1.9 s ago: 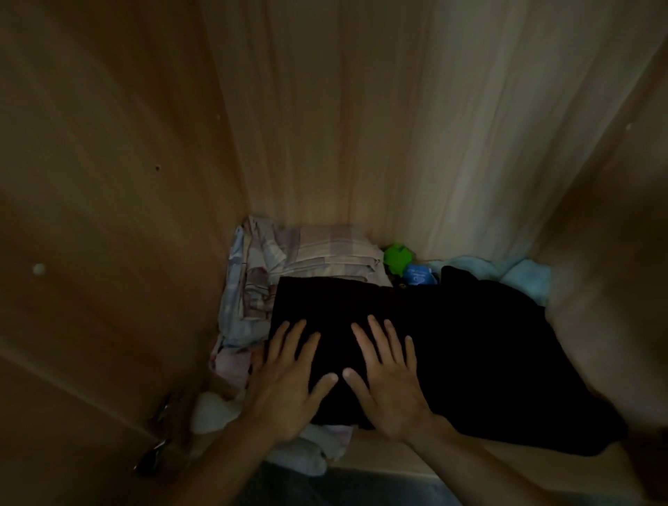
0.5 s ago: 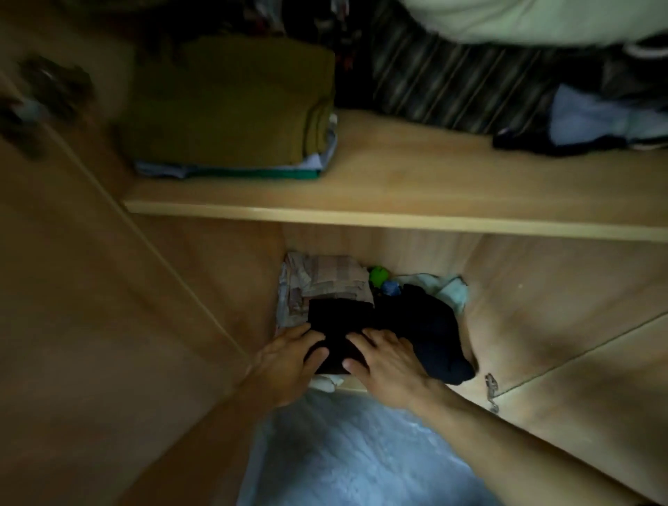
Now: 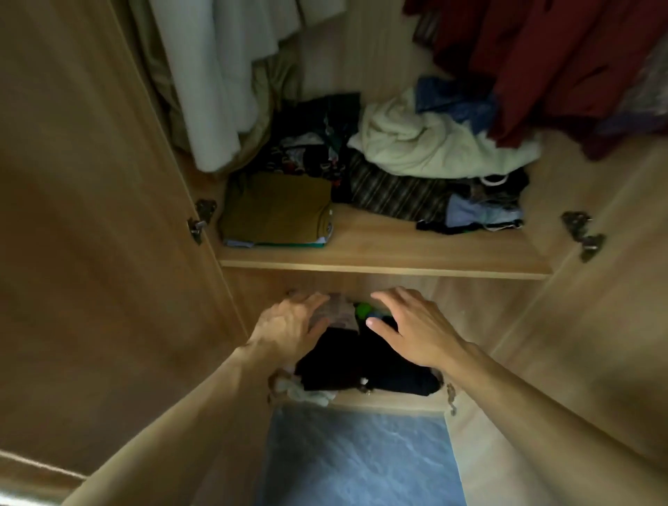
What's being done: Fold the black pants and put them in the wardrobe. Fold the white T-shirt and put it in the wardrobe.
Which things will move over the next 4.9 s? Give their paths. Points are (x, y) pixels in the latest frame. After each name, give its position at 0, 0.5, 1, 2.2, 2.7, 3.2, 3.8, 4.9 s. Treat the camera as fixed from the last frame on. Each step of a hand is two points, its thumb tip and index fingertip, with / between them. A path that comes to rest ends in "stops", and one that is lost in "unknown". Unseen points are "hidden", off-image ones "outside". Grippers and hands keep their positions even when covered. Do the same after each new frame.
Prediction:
left hand: (328, 317)/(328, 296) (420, 480)/(421, 425) unknown
right hand: (369, 317)/(372, 294) (491, 500)/(496, 446) unknown

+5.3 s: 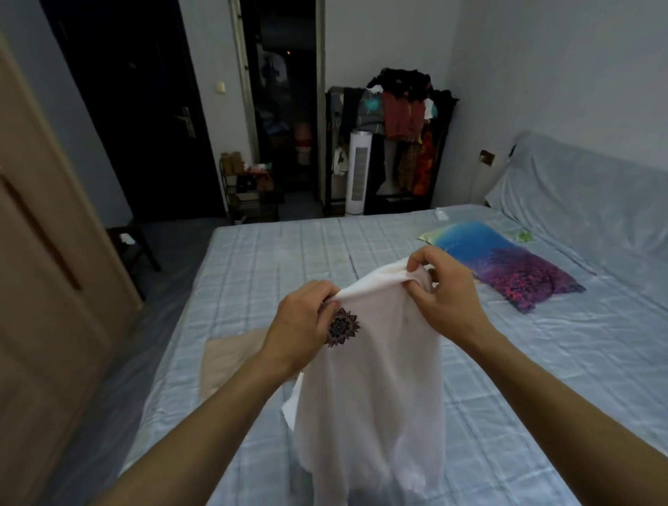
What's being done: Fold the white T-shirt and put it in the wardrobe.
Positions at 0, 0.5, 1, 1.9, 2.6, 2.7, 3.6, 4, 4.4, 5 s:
white long-sleeved T-shirt with mandala print: (371, 386) (418, 452) outside outside (431, 457) (429, 437) (429, 341) (425, 355) (431, 343) (598, 316)
left hand: (335, 301)/(338, 306) (432, 374)/(432, 379) (419, 391)/(421, 388) (411, 409)/(413, 402) (433, 392)/(432, 388) (434, 377)/(432, 372) (401, 289)/(390, 287) (385, 275)/(386, 269) (361, 251)/(358, 243) (383, 149)/(343, 142)
right hand: (410, 280)/(410, 271) (504, 349)/(500, 335) (492, 391)/(489, 374) (437, 410)/(432, 398) (444, 382)/(443, 381) (446, 368)/(446, 367) (461, 291)/(463, 286) (465, 311)/(467, 312) (476, 266)/(478, 270) (546, 144)/(560, 137)

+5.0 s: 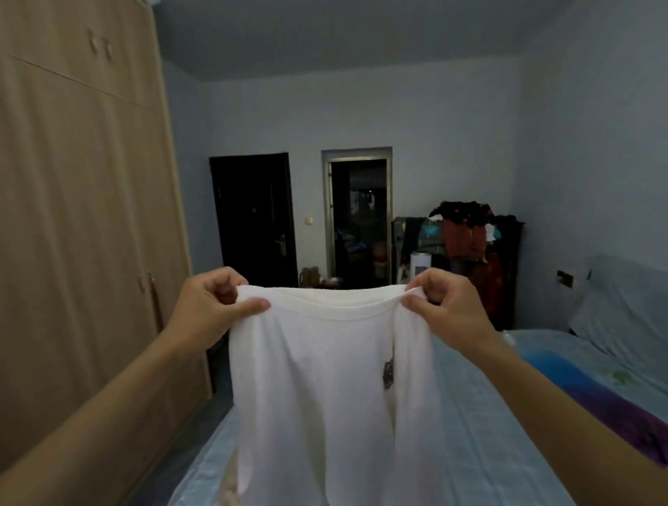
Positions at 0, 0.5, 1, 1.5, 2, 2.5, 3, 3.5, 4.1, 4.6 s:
white long-sleeved T-shirt with mandala print: (334, 412) (241, 502) outside outside outside outside outside outside outside outside
left hand: (267, 305)/(246, 302) (195, 373)/(188, 367) (134, 385)/(127, 392) (113, 442)/(129, 431) (238, 400)/(233, 395) (221, 387)/(226, 380) (249, 415)/(238, 411) (260, 394)/(251, 399) (225, 361)/(221, 362) (196, 356)/(189, 360)
right hand: (405, 299)/(408, 296) (340, 364)/(346, 345) (307, 367)/(302, 370) (294, 383)/(290, 390) (253, 385)/(250, 391) (251, 404)/(245, 396) (264, 386)/(252, 378) (279, 435)/(281, 424) (244, 465)/(243, 450) (269, 430)/(270, 439)

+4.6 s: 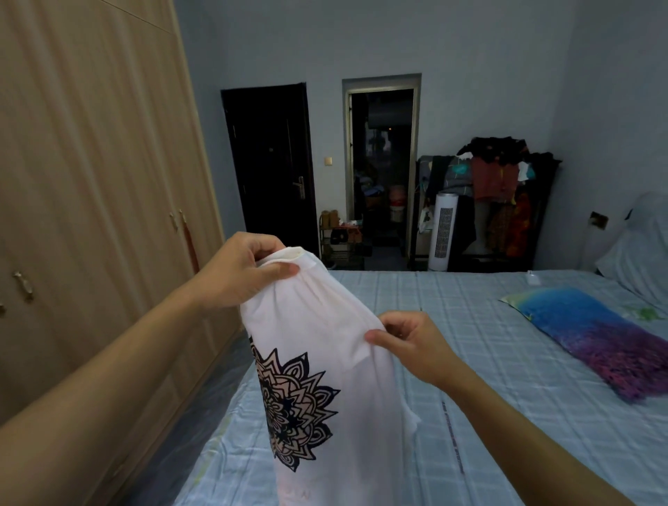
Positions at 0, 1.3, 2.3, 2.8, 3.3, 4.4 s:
white long-sleeved T-shirt with mandala print: (336, 402) (318, 416) (341, 395) (357, 405) (374, 403) (383, 404)
left hand: (296, 266)/(290, 270) (297, 281)/(303, 280) (346, 269)/(330, 280) (369, 265)/(358, 278) (360, 275)/(360, 277) (334, 263)/(336, 262)
right hand: (364, 333)/(366, 341) (332, 367)/(325, 348) (398, 347)/(394, 352) (347, 365)/(381, 334) (413, 349)/(408, 338) (446, 326)/(458, 349)

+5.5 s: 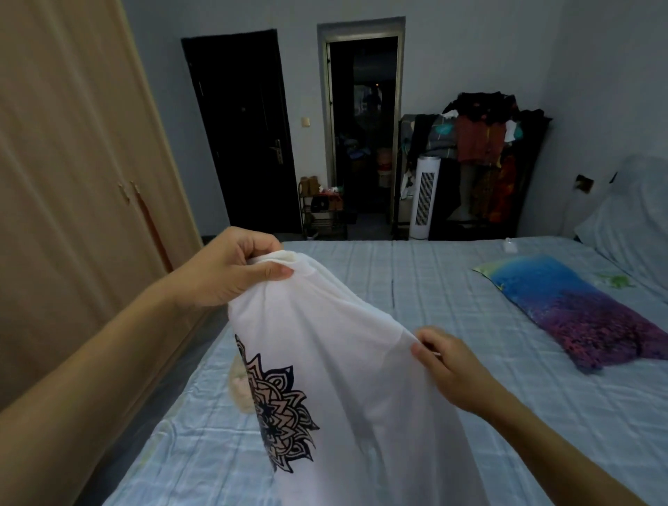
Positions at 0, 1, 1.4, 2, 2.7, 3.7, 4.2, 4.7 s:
white long-sleeved T-shirt with mandala print: (350, 402) (362, 288) (368, 284) (380, 453) outside outside outside outside
left hand: (290, 266)/(286, 270) (322, 212)/(322, 212) (331, 232)/(329, 234) (325, 499)/(334, 484) outside (440, 442)/(437, 426) (420, 421)/(423, 413) (344, 416)/(342, 397)
right hand: (413, 344)/(418, 357) (408, 245)/(411, 243) (436, 269)/(435, 260) outside outside (428, 452)/(433, 443) (425, 431)/(420, 430) (361, 439)/(366, 421)

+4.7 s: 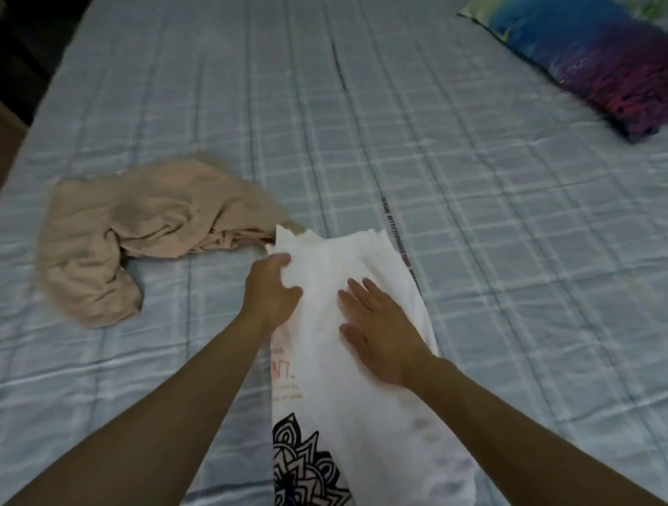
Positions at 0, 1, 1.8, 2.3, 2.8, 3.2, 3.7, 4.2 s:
white long-sleeved T-shirt with mandala print: (355, 391) (363, 414) (363, 414) (363, 414) (363, 406) (364, 401) (360, 351) (347, 323)
left hand: (301, 287)/(289, 255) (360, 427)/(355, 381) outside outside outside outside (285, 274)/(284, 286) (310, 266)/(311, 247)
right hand: (345, 322)/(345, 288) (368, 439)/(367, 387) outside outside outside outside (394, 282)/(400, 281) (360, 281)/(361, 251)

